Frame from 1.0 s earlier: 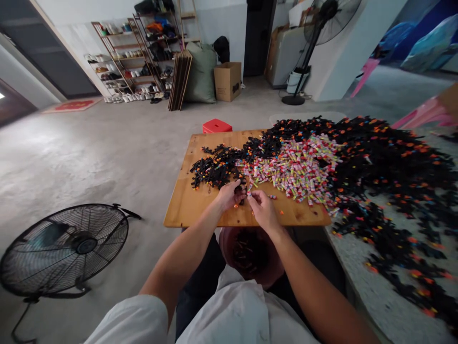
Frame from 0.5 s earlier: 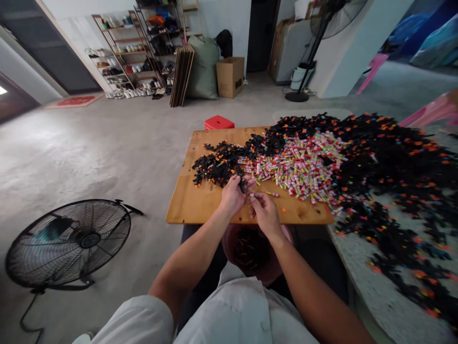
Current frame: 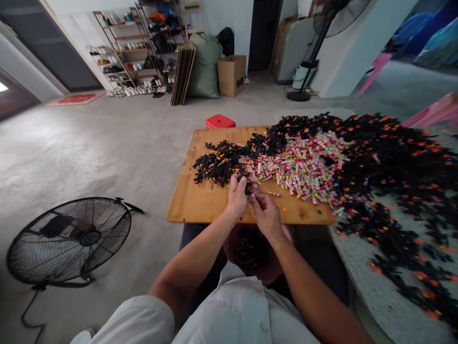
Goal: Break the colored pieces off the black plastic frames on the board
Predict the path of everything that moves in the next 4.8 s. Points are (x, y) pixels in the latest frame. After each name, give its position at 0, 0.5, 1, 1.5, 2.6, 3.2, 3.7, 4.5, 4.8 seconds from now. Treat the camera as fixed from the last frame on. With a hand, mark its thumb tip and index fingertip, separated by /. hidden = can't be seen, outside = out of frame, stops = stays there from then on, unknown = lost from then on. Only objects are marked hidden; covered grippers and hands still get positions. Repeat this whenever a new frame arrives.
black plastic frame: (248, 188) (247, 198) hidden hidden hidden hidden hidden hidden hidden
pink and white tube piece: (253, 196) (254, 210) (261, 252) hidden hidden hidden hidden hidden hidden
black plastic frame: hidden hidden (244, 195) (235, 185) (239, 181) (240, 182) (242, 182) hidden hidden
pink and white tube piece: hidden hidden hidden (252, 183) (245, 197) (247, 197) (249, 198) (251, 244) hidden
left hand: (246, 177)/(244, 176) (244, 187)/(244, 187) (249, 188)/(241, 184) (238, 174)/(233, 180) (234, 167)/(233, 178) (232, 168)/(235, 177) (233, 166)/(233, 177) (226, 182)/(224, 180) (230, 184)/(225, 176)
right hand: (253, 199)/(252, 198) (254, 211)/(253, 214) (260, 240)/(264, 245) (250, 184)/(251, 184) (244, 198)/(246, 199) (249, 197)/(249, 198) (252, 199)/(253, 200) (267, 209)/(268, 217) (273, 195)/(272, 196)

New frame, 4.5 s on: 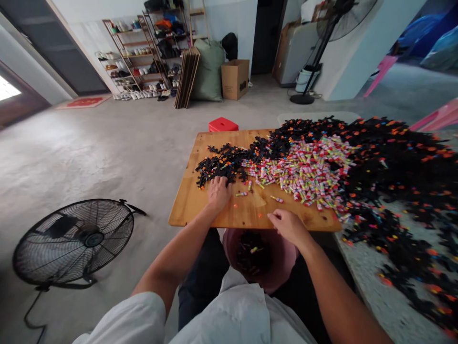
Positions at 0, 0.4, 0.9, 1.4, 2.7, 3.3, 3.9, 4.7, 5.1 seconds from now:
black plastic frame: hidden (232, 180) (241, 188) (244, 189) hidden hidden hidden hidden hidden
pink and white tube piece: (277, 199) (275, 199) (256, 195) (253, 197) hidden hidden hidden hidden hidden
black plastic frame: hidden hidden hidden hidden (244, 176) (247, 182) stops
pink and white tube piece: (242, 194) (242, 194) hidden hidden (241, 193) (259, 189) (259, 189) (259, 192) (258, 194)
left hand: (229, 185)/(227, 184) (233, 187)/(227, 179) (244, 174)/(242, 184) (244, 173)/(243, 185) (246, 180)/(250, 173) (245, 176)/(246, 181) (245, 177)/(246, 183) stops
right hand: (270, 214)/(272, 222) (276, 199)/(275, 200) (257, 196)/(258, 195) (255, 199)/(254, 198) (248, 199)/(242, 195) (257, 190)/(254, 188) (256, 193)/(257, 194) (262, 193)/(264, 194) (260, 194)/(262, 195)

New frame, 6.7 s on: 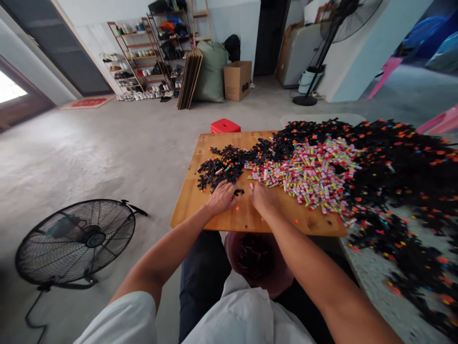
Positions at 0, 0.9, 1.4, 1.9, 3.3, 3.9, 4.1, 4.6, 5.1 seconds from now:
black plastic frame: (238, 192) (244, 196) (247, 197) (246, 197) hidden hidden hidden hidden hidden
pink and white tube piece: (252, 186) (255, 198) (256, 200) (256, 200) (261, 223) hidden hidden hidden hidden
black plastic frame: hidden hidden hidden hidden hidden (230, 180) (231, 182) (244, 187) (246, 189)
pink and white tube piece: hidden hidden hidden hidden hidden (258, 184) (256, 188) (254, 200) (255, 201)
left hand: (233, 197)/(239, 192) (250, 200)/(250, 191) (252, 203)/(252, 189) (252, 203)/(253, 193) unknown
right hand: (251, 187)/(251, 190) (259, 198)/(254, 197) (261, 199)/(258, 199) (261, 200)/(256, 199) (264, 221)/(260, 223) (258, 188)/(259, 186) (256, 189)/(257, 192) (255, 203)/(252, 199) (258, 205)/(254, 199)

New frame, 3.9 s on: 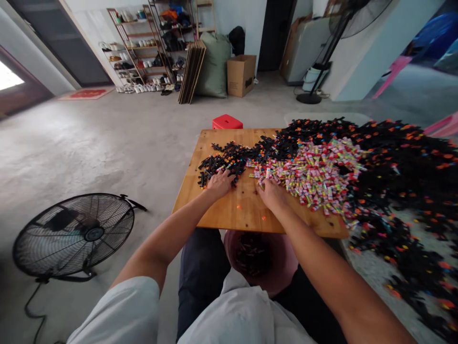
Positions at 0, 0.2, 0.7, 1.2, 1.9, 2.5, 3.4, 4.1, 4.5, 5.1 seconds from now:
black plastic frame: (232, 178) (233, 180) (246, 186) (248, 187) (250, 192) hidden hidden hidden hidden hidden
pink and white tube piece: (260, 183) (258, 187) (256, 199) (257, 200) (261, 201) (258, 247) hidden hidden hidden hidden
black plastic frame: hidden hidden hidden hidden hidden hidden (222, 167) (242, 188) (244, 188) (246, 191)
pink and white tube piece: hidden hidden hidden hidden hidden hidden (266, 181) (252, 198) (253, 202) (255, 206)
left hand: (233, 184)/(236, 180) (236, 179)/(237, 180) (243, 176)/(242, 181) (244, 177)/(244, 182) (246, 181)/(247, 187) (225, 180)/(227, 176) (224, 164)/(226, 167) (232, 176)/(235, 178) (234, 175)/(237, 179) (235, 177)/(237, 180)
right hand: (261, 186)/(262, 185) (258, 187)/(259, 191) (258, 203)/(254, 198) (260, 204)/(256, 198) (265, 207)/(262, 200) (267, 227)/(262, 227) (264, 189)/(264, 186) (252, 203)/(250, 198) (256, 206)/(251, 201) (257, 208)/(252, 205)

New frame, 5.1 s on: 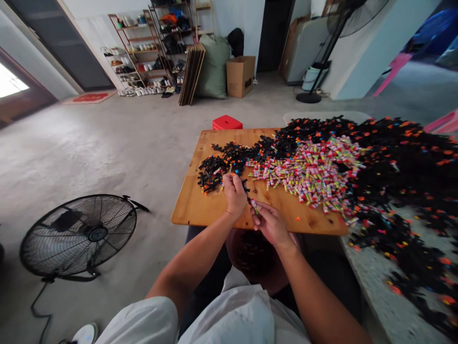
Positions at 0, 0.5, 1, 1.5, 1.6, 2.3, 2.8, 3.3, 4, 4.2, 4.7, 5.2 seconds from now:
black plastic frame: (245, 189) (244, 189) (250, 198) (254, 199) (255, 209) hidden hidden hidden hidden hidden hidden hidden
pink and white tube piece: (253, 204) (253, 207) (260, 212) (266, 219) (271, 226) hidden hidden hidden hidden hidden hidden hidden
black plastic frame: hidden hidden hidden hidden hidden hidden hidden (227, 176) (246, 185) (244, 184) (248, 183) (250, 186)
pink and white tube piece: hidden hidden hidden hidden hidden (266, 182) (260, 200) (252, 204) (254, 187) (261, 188) (259, 196) (261, 197)
left hand: (234, 176)/(236, 179) (234, 180)/(236, 183) (245, 186)/(247, 192) (264, 214)/(265, 204) (260, 223)/(262, 210) unknown
right hand: (256, 206)/(251, 203) (254, 209)/(250, 208) (262, 212)/(257, 210) (269, 220)/(263, 220) (275, 225)/(269, 227) (265, 184)/(268, 185) (258, 202)/(260, 204) (252, 205)/(253, 206) (253, 188)/(254, 190) (259, 189)/(259, 189) (260, 197)/(258, 195) (264, 197)/(262, 197)

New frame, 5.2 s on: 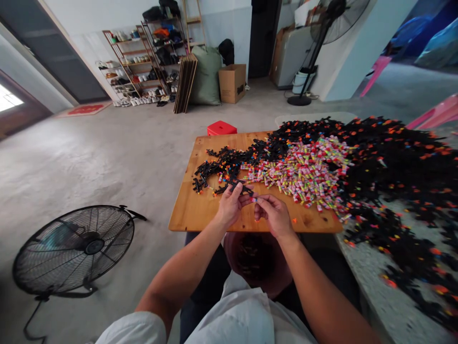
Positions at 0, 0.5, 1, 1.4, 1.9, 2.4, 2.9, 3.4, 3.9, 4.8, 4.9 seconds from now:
black plastic frame: (244, 189) (245, 191) (248, 237) hidden hidden hidden hidden hidden hidden hidden hidden
pink and white tube piece: (255, 200) (257, 197) (266, 230) hidden hidden hidden hidden hidden hidden hidden hidden
black plastic frame: hidden hidden (224, 188) (225, 186) (223, 187) (229, 191) (230, 193) (254, 244) hidden hidden hidden
pink and white tube piece: hidden hidden (235, 190) (235, 190) (235, 186) (236, 186) (237, 189) (257, 237) hidden hidden hidden
black plastic frame: hidden hidden hidden hidden hidden hidden hidden hidden (216, 189) (232, 199) (237, 194)
pink and white tube piece: (224, 198) (224, 198) (224, 198) (224, 198) (224, 198) (224, 198) (224, 198) (224, 198) (224, 199) (241, 190) (243, 191)
left hand: (243, 183)/(243, 184) (246, 185)/(247, 189) (231, 205)/(233, 198) (229, 191)/(229, 184) (227, 193)/(226, 182) (234, 192)/(233, 188) (235, 195)/(235, 189) (211, 188)/(219, 183) (214, 192)/(218, 187) (236, 192)/(239, 200) (237, 194)/(242, 197)
right hand: (258, 199)/(256, 200) (262, 196)/(263, 200) (266, 226)/(267, 231) (247, 198)/(247, 204) (231, 185)/(232, 186) (237, 185)/(237, 185) (239, 189)/(237, 189) (256, 238)/(254, 239) (228, 200)/(224, 197) (244, 191)/(244, 190) (245, 191)/(244, 191)

